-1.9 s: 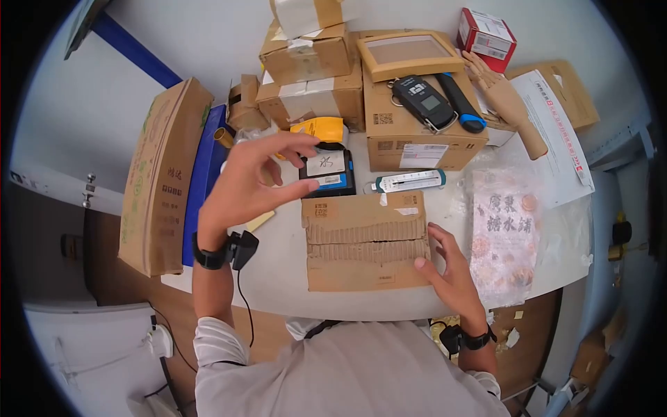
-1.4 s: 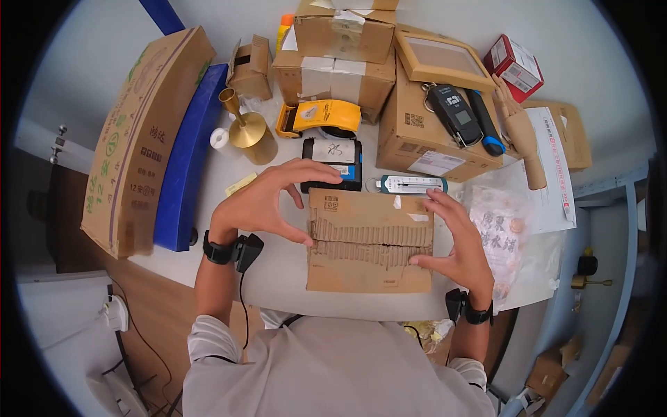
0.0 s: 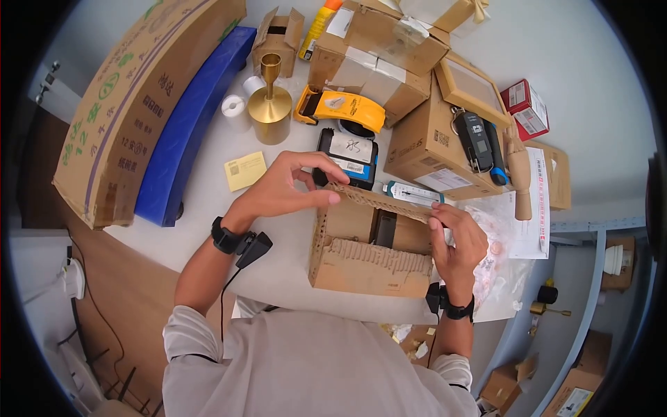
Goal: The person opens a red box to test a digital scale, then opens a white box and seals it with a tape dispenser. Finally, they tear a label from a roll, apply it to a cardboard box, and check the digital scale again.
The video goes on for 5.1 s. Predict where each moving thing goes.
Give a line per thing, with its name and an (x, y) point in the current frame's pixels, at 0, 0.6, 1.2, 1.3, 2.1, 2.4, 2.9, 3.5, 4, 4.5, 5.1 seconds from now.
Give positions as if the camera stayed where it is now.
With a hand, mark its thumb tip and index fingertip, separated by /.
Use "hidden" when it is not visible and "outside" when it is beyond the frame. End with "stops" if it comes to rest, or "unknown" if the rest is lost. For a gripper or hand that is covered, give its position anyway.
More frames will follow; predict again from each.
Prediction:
brown SF cardboard box: (375, 242) (377, 233) (376, 244) (375, 245) (386, 246) (383, 247) (382, 240) (377, 249) (374, 249) (376, 258) (376, 258)
left hand: (335, 201)/(345, 181) (340, 174)/(339, 176) (337, 167)/(339, 170) (337, 167)/(339, 170) (339, 169)/(339, 174) (339, 170)/(341, 174) (338, 171)/(340, 175) (344, 209)/(348, 191) (345, 197)/(348, 177) (304, 134)/(299, 167) (246, 115)/(236, 99)
right hand: (429, 218)/(437, 215) (390, 278)/(410, 252) (415, 334)/(395, 315) (389, 296)/(392, 275) (418, 303)/(446, 291) (413, 307)/(437, 283) (417, 278)/(437, 258) (443, 248)/(454, 246) (415, 257)/(436, 241) (459, 235)/(457, 232) (458, 235)/(471, 221)

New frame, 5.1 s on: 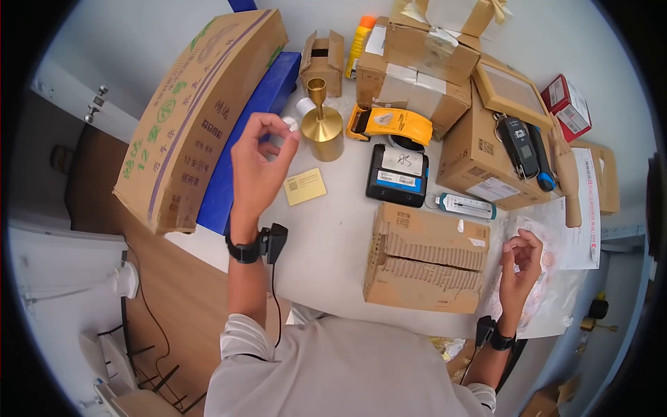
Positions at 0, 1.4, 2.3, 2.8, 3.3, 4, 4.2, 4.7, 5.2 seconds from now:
white label roll: (289, 127) (385, 187) (394, 205) (409, 221) (393, 269) (446, 220) (406, 236) (282, 140) (305, 133)
white adhesive label: hidden hidden (450, 226) (461, 265) (455, 313) (472, 265) (494, 271) (486, 235) (470, 239)
left hand: (299, 136)/(288, 121) (401, 211)/(384, 137) (424, 202)/(422, 186) (436, 224)/(428, 215) (414, 279)/(416, 253) (473, 211)/(461, 206) (332, 148)/(368, 166) (289, 131)/(276, 127) (294, 132)/(273, 111)
right hand: (507, 245)/(519, 231) (430, 241)/(448, 186) (467, 223)/(473, 220) (468, 243)/(461, 253) (459, 287)/(448, 308) (460, 227)/(461, 227) (508, 211)/(489, 235) (500, 201)/(493, 215) (487, 217)/(477, 219)

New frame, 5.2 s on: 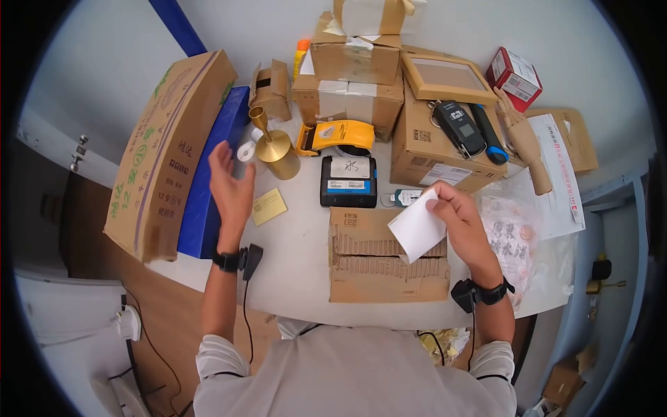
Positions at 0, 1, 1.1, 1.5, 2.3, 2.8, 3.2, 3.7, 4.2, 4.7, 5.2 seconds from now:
white adhesive label: (418, 226) (411, 225) (409, 228) (382, 256) (387, 267) (380, 277) (361, 295) (353, 291) (349, 283) (395, 221) (469, 197)
translucent label backing paper: hidden hidden hidden hidden hidden hidden hidden hidden hidden (343, 214) (262, 189)
left hand: (246, 159)/(226, 143) (381, 247)/(383, 246) (377, 244)/(379, 243) (366, 239)/(367, 238) (376, 251)/(383, 258) (380, 255)/(384, 266) (377, 257)/(379, 272) (376, 258)/(375, 271) (385, 255)/(385, 267) (311, 201)/(324, 211) (240, 168)/(248, 182)
right hand: (430, 202)/(421, 205) (416, 219)/(429, 189) (417, 220)/(429, 192) (406, 242)/(420, 199) (392, 262)/(394, 241) (393, 270)/(390, 249) (394, 277)/(389, 257) (392, 275)/(387, 258) (393, 271)/(388, 261) (434, 257)/(447, 248) (492, 226)/(514, 220)

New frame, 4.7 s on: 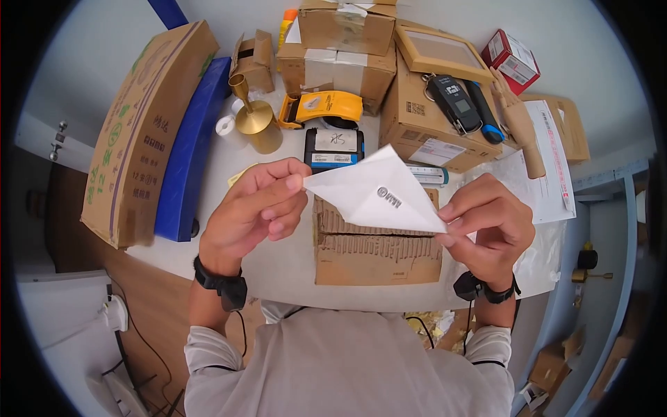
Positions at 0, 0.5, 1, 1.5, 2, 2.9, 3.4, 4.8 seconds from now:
white adhesive label: (391, 196) (469, 175) (419, 194) (417, 196) (398, 195) (398, 246) (382, 241) (376, 236)
translucent label backing paper: (331, 188) (240, 160) (255, 220) (306, 247) (300, 235) (311, 223) stops
left hand: (295, 173)/(309, 184) (215, 136)/(224, 153) (288, 161)/(296, 161) (373, 218)/(366, 199) (360, 200)/(342, 204) (339, 234)/(336, 220) (339, 238)/(336, 222) (337, 240)/(335, 221)
right hand: (432, 237)/(449, 228) (493, 206)/(515, 202) (453, 201)/(470, 191) (455, 218)/(470, 208) (438, 177)/(429, 164) (410, 230)/(416, 219) (391, 229)/(395, 213) (391, 257)/(376, 222)

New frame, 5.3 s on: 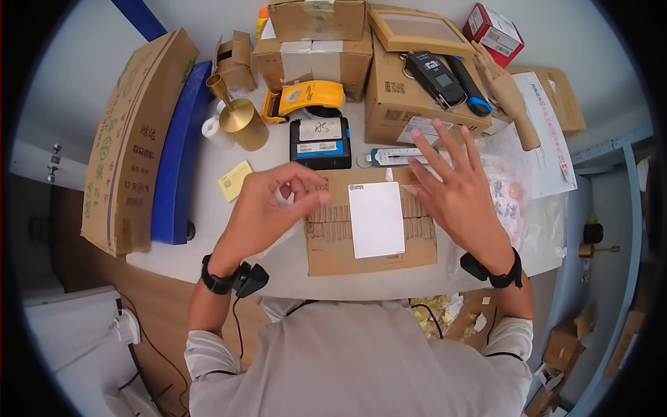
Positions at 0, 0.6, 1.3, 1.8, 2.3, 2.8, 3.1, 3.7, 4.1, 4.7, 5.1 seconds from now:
brown SF cardboard box: (371, 222) (371, 222) (371, 222) (371, 222) (371, 222) (371, 222) (371, 222) (354, 222) (351, 224) (272, 35) outside
white adhesive label: (376, 220) (376, 220) (376, 220) (376, 220) (376, 220) (376, 220) (376, 220) (376, 220) (376, 220) (297, 20) hidden
translucent label backing paper: (281, 208) (378, 246) hidden hidden (425, 270) hidden hidden hidden hidden hidden hidden
left hand: (329, 202)/(321, 188) (359, 127)/(384, 135) (361, 263)/(371, 250) (367, 278)/(355, 268) (407, 297)/(410, 292) (435, 334)/(434, 334) (445, 310)/(450, 303) (337, 194)/(343, 156) (316, 192)/(316, 140) (181, 124)/(182, 43) outside
right hand: (409, 194)/(409, 164) (414, 225)/(408, 218) (392, 217)/(385, 154) (402, 211)/(394, 161) (387, 201)/(379, 166) (393, 201)/(382, 164) (397, 221)/(383, 163) (399, 270)/(354, 200) (400, 272)/(354, 198) (361, 127)/outside outside

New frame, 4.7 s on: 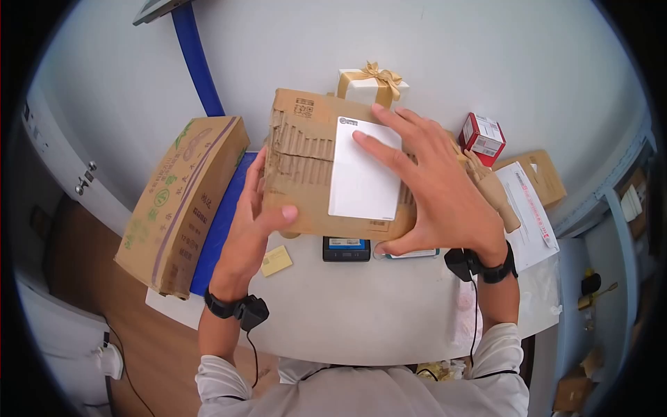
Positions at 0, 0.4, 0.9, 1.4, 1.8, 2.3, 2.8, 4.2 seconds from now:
brown SF cardboard box: (342, 167) (285, 77) (310, 68) (359, 98) stops
white adhesive label: (366, 170) (288, 54) (308, 40) (360, 72) stops
white gift box with gold ribbon: (371, 85) (371, 85) (420, 62) (369, 46) (369, 53) stops
left hand: (300, 215)/(275, 150) (231, 87)/(240, 80) (264, 54)/(279, 64) (299, 69)/(285, 79) (330, 190)/(330, 213) (360, 302)/(354, 307) (378, 281)/(376, 297) (379, 285)/(378, 297)
right hand: (389, 229)/(362, 140) (375, 96)/(412, 57) (403, 70)/(443, 62) (372, 55)/(402, 25) (395, 192)/(396, 178) (363, 297)/(361, 293) (363, 299)/(355, 262) (361, 297)/(353, 262)

